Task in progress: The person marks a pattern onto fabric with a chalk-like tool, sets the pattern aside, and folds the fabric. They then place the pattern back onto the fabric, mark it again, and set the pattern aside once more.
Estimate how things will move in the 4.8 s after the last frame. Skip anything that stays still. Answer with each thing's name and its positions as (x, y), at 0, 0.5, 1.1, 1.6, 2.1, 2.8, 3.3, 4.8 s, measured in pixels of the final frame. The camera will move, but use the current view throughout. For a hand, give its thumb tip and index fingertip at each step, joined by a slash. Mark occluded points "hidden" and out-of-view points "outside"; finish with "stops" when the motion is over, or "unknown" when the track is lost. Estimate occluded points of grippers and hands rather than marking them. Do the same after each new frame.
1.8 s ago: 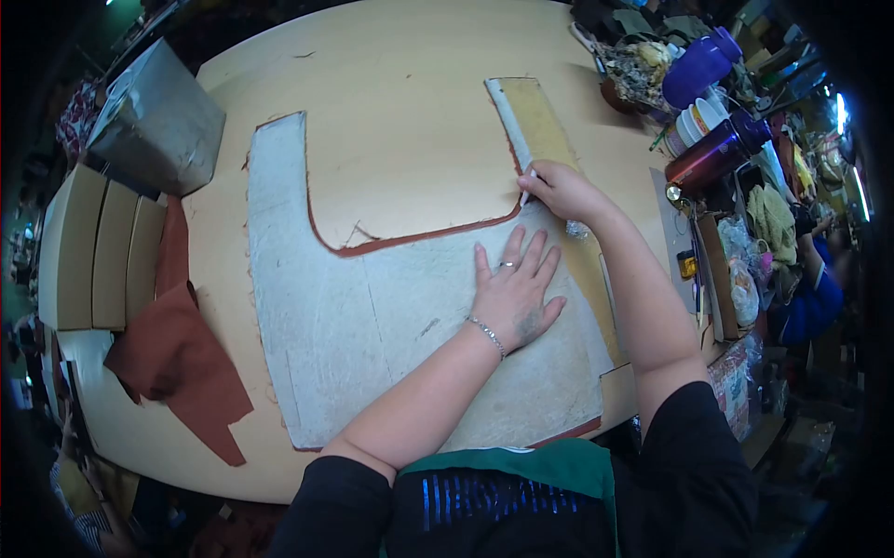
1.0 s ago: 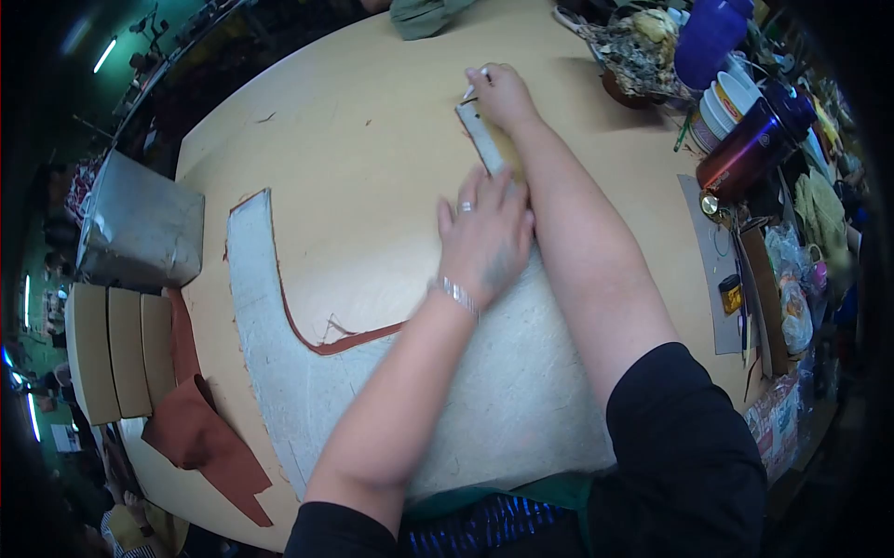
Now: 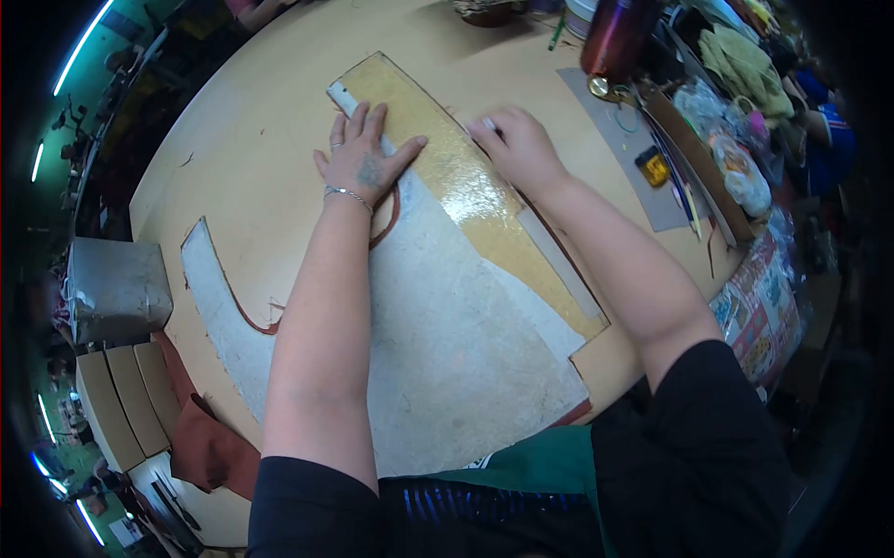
grey pattern template with yellow taped edge: (412, 328) (412, 328) (399, 357) (391, 367) (385, 380) (479, 336) (474, 330) (491, 308)
white chalk marker: (487, 126) (674, 407) hidden hidden hidden hidden hidden hidden
rust-brown fabric panel: (573, 414) (573, 414) (573, 414) (573, 414) (573, 414) (313, 477) (271, 545) hidden
rust-brown fabric panel: (212, 449) (212, 449) (212, 449) (212, 449) (212, 449) (212, 449) (212, 449) (209, 467)
left hand: (424, 146)/(378, 110) (333, 171)/(309, 152) (271, 416)/(259, 414) (231, 444)/(243, 425) (257, 448)/(254, 436) (269, 449)/(265, 454) (210, 519)/(198, 497) (226, 425)/(213, 431)
right hand: (471, 127)/(480, 130) (684, 396)/(681, 397) (565, 308)/(572, 280) (563, 364)/(579, 308) (558, 369)/(571, 337) (647, 255)/(661, 225) (629, 254)/(639, 238) (631, 251)/(639, 238)

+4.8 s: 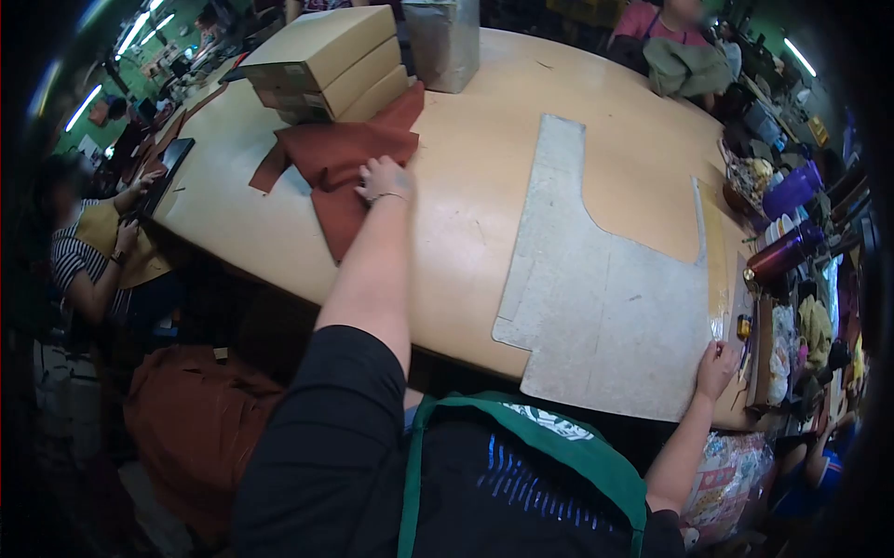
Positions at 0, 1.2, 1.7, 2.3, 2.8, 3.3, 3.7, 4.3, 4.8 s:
grey pattern template with yellow taped edge: (622, 314) (662, 375) stops
rust-brown fabric panel: (342, 165) (635, 84) (612, 235) (604, 259) (659, 251) (631, 299) (617, 300) (615, 340) (682, 65)
left hand: (410, 168)/(385, 159) outside (465, 249)/(480, 248) (489, 206)/(505, 199) (605, 338)/(624, 295) (539, 380)/(554, 346) (505, 385)/(533, 351) (473, 338)/(490, 334) outside
right hand: (714, 344)/(720, 344) (797, 76)/(789, 69) (676, 346)/(675, 325) (541, 295)/(541, 259) (744, 303)/(744, 294) (711, 376)/(721, 373) (704, 376)/(719, 370) (714, 416)/(716, 406) unknown

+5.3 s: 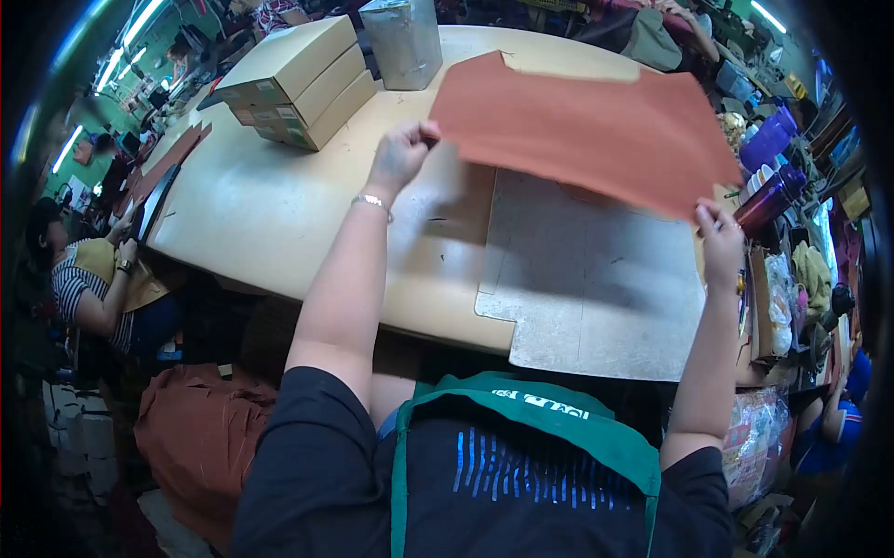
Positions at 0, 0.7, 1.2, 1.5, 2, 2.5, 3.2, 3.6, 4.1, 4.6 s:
grey pattern template with yellow taped edge: (594, 286) (594, 286) (672, 346) (674, 342) (663, 313) (703, 237) (770, 217) (772, 249) (762, 258) (763, 257)
rust-brown fabric panel: (580, 133) (560, 243) (560, 243) (563, 248) (533, 253) (542, 239) (553, 221) (534, 236) (513, 252) (542, 248)
left hand: (420, 144)/(438, 136) (533, 323)/(576, 292) (640, 351)/(667, 340) (525, 280)/(518, 236) (504, 303)/(493, 245) unknown
right hand: (701, 209)/(700, 203) (662, 352)/(681, 326) (708, 323)/(725, 319) (705, 302)/(720, 308) (703, 298)/(715, 296) (780, 246)/(781, 238) (800, 284)/(808, 285) (814, 340)/(827, 338) (796, 360)/(814, 356) (796, 418)/(809, 417)

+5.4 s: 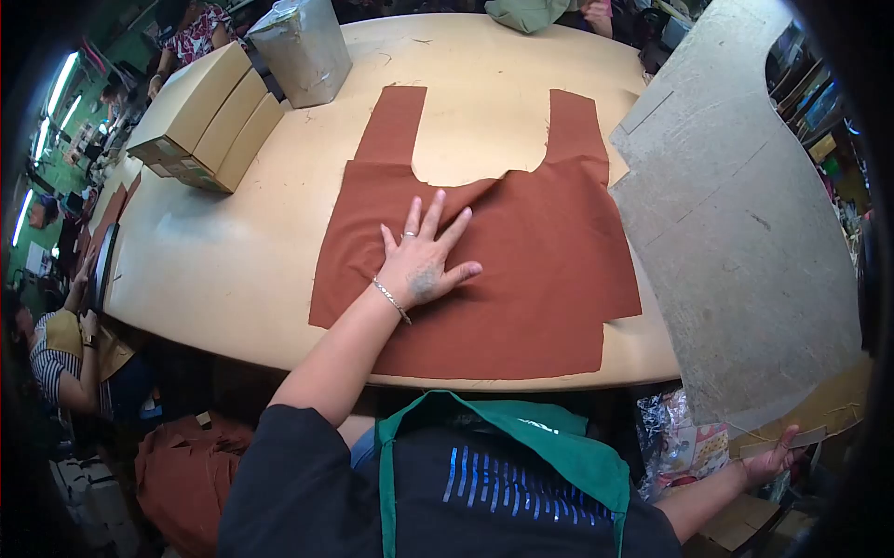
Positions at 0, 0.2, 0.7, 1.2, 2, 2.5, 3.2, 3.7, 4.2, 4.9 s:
grey pattern template with yellow taped edge: (733, 244) (738, 244) (766, 286) (758, 287) (533, 295) (488, 278) (484, 282) (489, 276) (476, 272) (477, 268)
rust-brown fabric panel: (475, 265) (474, 265) (474, 274) (490, 270) (524, 360) stops
left hand: (468, 261)/(455, 205) (426, 185)/(402, 153) (550, 304)/(551, 245) (413, 155)/(382, 141) (380, 237)/(373, 206) (349, 254)/(339, 221) (353, 250)/(329, 220) (356, 248)/(331, 225) (347, 256)/(338, 236) (344, 263)/(321, 228)
right hand: (798, 429)/(811, 423) (801, 430)/(813, 424) (805, 478)/(815, 472) (801, 481)/(809, 471) (697, 332)/(703, 309) (623, 269)/(642, 264) (624, 275)/(635, 255) (624, 284)/(634, 255) stops

